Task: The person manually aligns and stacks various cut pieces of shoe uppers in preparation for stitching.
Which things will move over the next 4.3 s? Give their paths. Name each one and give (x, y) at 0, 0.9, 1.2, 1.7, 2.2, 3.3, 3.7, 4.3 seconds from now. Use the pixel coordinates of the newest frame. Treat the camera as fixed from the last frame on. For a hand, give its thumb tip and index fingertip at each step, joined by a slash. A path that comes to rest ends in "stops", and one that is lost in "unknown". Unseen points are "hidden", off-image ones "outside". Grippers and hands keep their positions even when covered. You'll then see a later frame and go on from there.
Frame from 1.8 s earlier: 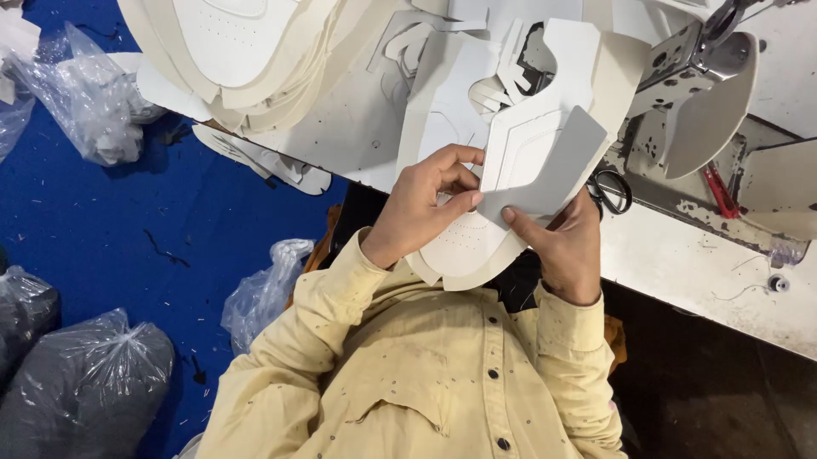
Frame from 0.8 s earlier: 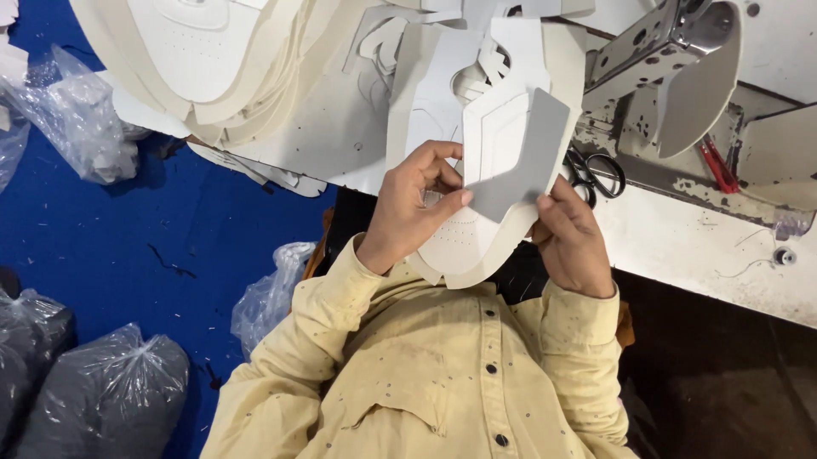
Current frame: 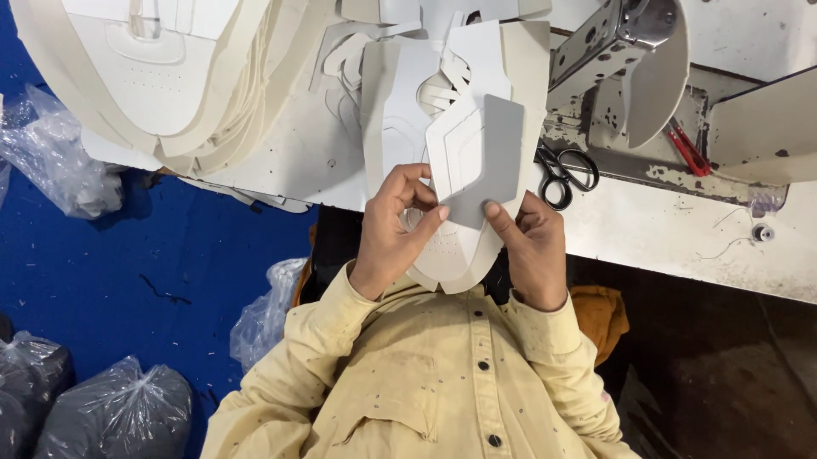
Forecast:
grey angled overlay piece: (495, 172) (483, 170) (492, 172) (501, 174) (507, 179) (504, 184) (506, 184) (511, 180)
right hand: (491, 206)/(484, 195) (487, 206)/(482, 200) (478, 220)/(480, 202) (480, 221)/(483, 202) (490, 214)/(488, 200) (488, 218)/(487, 203) (492, 214)/(490, 200) (493, 209)/(493, 193)

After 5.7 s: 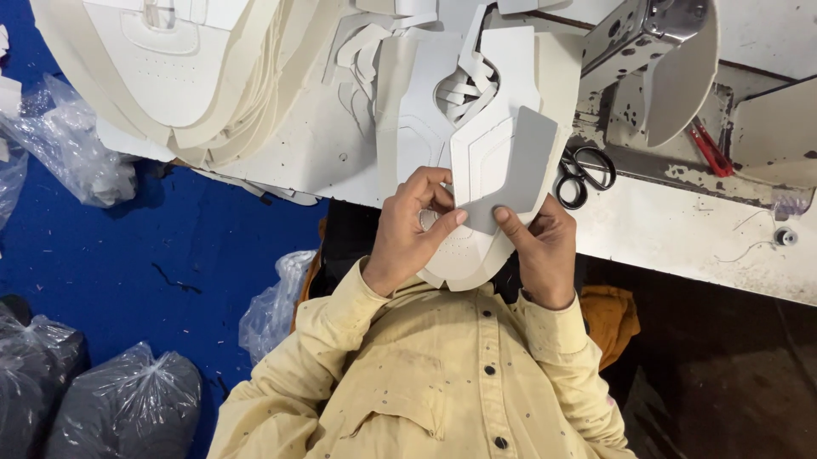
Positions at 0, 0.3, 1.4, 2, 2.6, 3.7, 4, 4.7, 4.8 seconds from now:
grey angled overlay piece: (522, 179) (515, 174) (496, 168) (382, 123) (520, 174) (523, 173) (524, 169) (407, 121) (363, 108)
white shoe upper with cream border: (475, 147) (476, 147) (479, 147) (470, 158) (475, 146) (448, 156) (448, 153) (430, 167) (425, 165)
left hand: (466, 214)/(456, 181) (463, 213)/(455, 181) (438, 202)/(439, 177) (359, 175)/(358, 171) (467, 197)/(473, 185) (462, 221)/(457, 187) (463, 212)/(456, 189) (368, 161)/(359, 157) (335, 150)/(327, 147)
right hand: (500, 211)/(502, 194) (496, 211)/(501, 194) (497, 222)/(521, 165) (500, 219)/(526, 160) (511, 221)/(522, 171) (498, 215)/(515, 167) (496, 211)/(514, 167) (494, 209)/(508, 174) (495, 209)/(508, 175)

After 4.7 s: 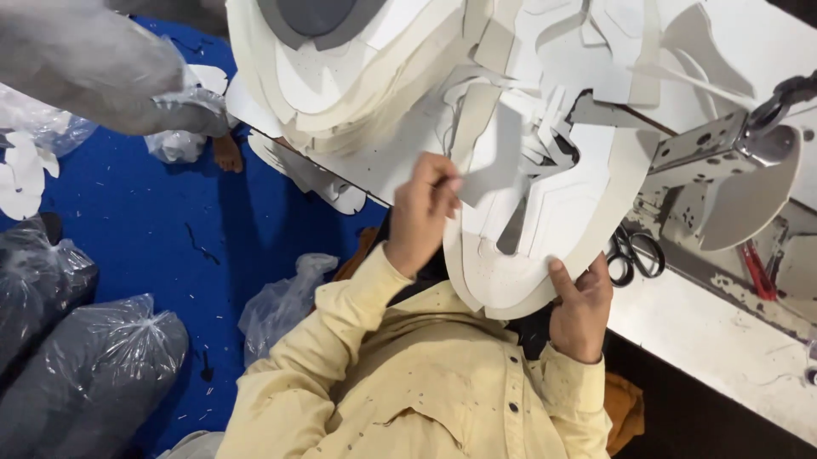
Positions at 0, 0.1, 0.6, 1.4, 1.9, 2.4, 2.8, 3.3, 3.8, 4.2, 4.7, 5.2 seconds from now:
grey angled overlay piece: (498, 159) (462, 137) (421, 154) stops
white shoe upper with cream border: (539, 201) (536, 198) (528, 193) (486, 153) stops
black shoe upper with grey border: (317, 18) (317, 18) outside (538, 90) (607, 240) (609, 244) (606, 242) (593, 243) stops
left hand: (457, 181)/(451, 176) (430, 163)/(425, 158) (424, 45)/outside (488, 193)/(487, 138) (536, 318)/(552, 266) (539, 323)/(562, 267) (543, 330)/(553, 257) (538, 302)/(555, 225) (539, 294)/(566, 236) (517, 284)/(557, 224) (512, 285)/(559, 226) (528, 287)/(558, 230)
right hand: (551, 260)/(569, 233) (552, 259)/(569, 234) (550, 259)/(564, 239) (587, 284)/(606, 259) (622, 289)/(665, 246) (629, 287)/(664, 247) (629, 298)/(660, 246) (636, 293)/(661, 247) (636, 300)/(664, 246) (642, 298)/(665, 244) stops

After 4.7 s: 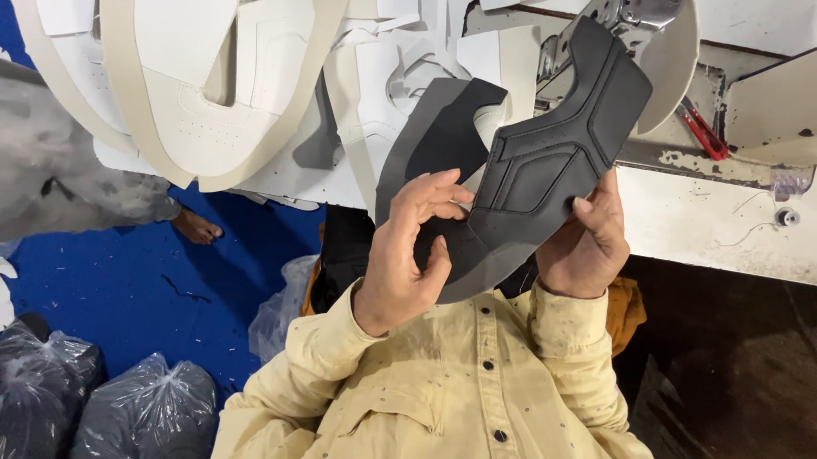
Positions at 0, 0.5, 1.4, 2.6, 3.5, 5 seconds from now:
black shoe upper with grey border: (502, 166) (505, 167) (507, 164) (508, 167) (511, 163) (202, 113)
left hand: (439, 246)/(447, 172) (455, 241)/(451, 175) (470, 238)/(468, 185) (398, 199)/(273, 172) (463, 233)/(444, 180) (274, 206)/(165, 167)
right hand: (581, 205)/(590, 135) (579, 211)/(592, 136) (568, 194)/(583, 145) (544, 206)/(578, 147) (548, 196)/(583, 137) (545, 203)/(530, 197)

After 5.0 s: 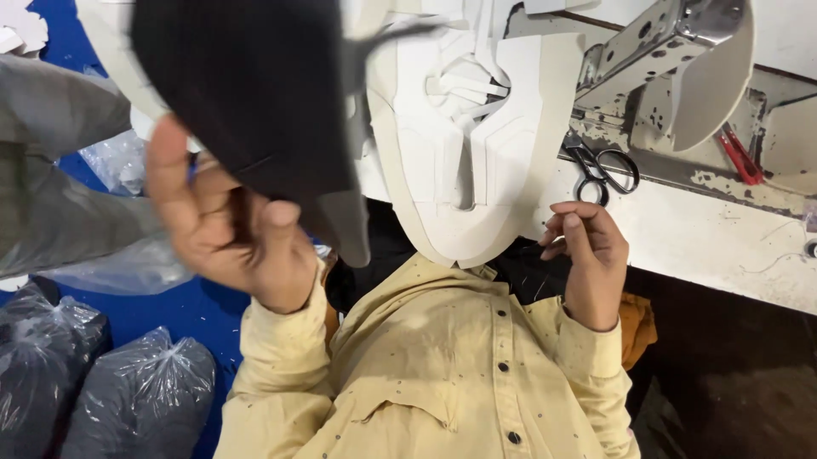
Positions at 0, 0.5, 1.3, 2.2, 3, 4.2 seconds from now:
black shoe upper with grey border: (255, 89) (552, 182) (528, 145) (522, 140) (511, 148) (532, 164)
left hand: (312, 188)/(213, 139) (503, 267)/(500, 220) (448, 206)/(432, 165) (460, 200)/(444, 158) (454, 198)/(437, 160) (462, 192)/(423, 132)
right hand: (570, 216)/(555, 209) (553, 237)/(544, 182) (565, 255)/(580, 153) (554, 253)/(582, 160) (555, 264)/(578, 152) (534, 239)/(590, 153)

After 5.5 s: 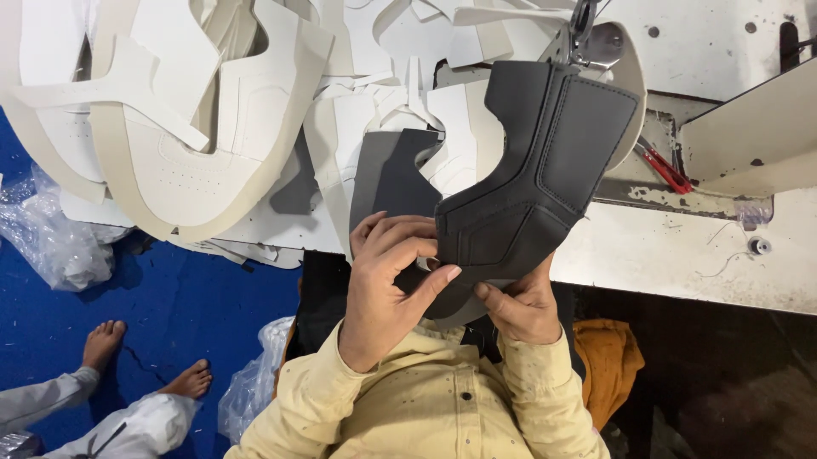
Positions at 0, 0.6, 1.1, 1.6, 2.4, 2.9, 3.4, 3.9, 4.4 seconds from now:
black shoe upper with grey border: (485, 198) (484, 201) (480, 199) (470, 195) (317, 117) (321, 125) (326, 132) (330, 140) (373, 97)
left hand: (457, 271)/(441, 260) (457, 272)/(439, 263) (456, 269)/(441, 254) (368, 264)/(339, 210) (276, 142)/(233, 104) unknown
right hand: (486, 293)/(533, 217) (485, 295)/(529, 219) (479, 291)/(533, 208) (486, 281)/(547, 184) (426, 129)/(439, 35) (508, 238)/(507, 218) (492, 238)/(490, 231) (406, 169)/(410, 100) (434, 104)/(435, 77)

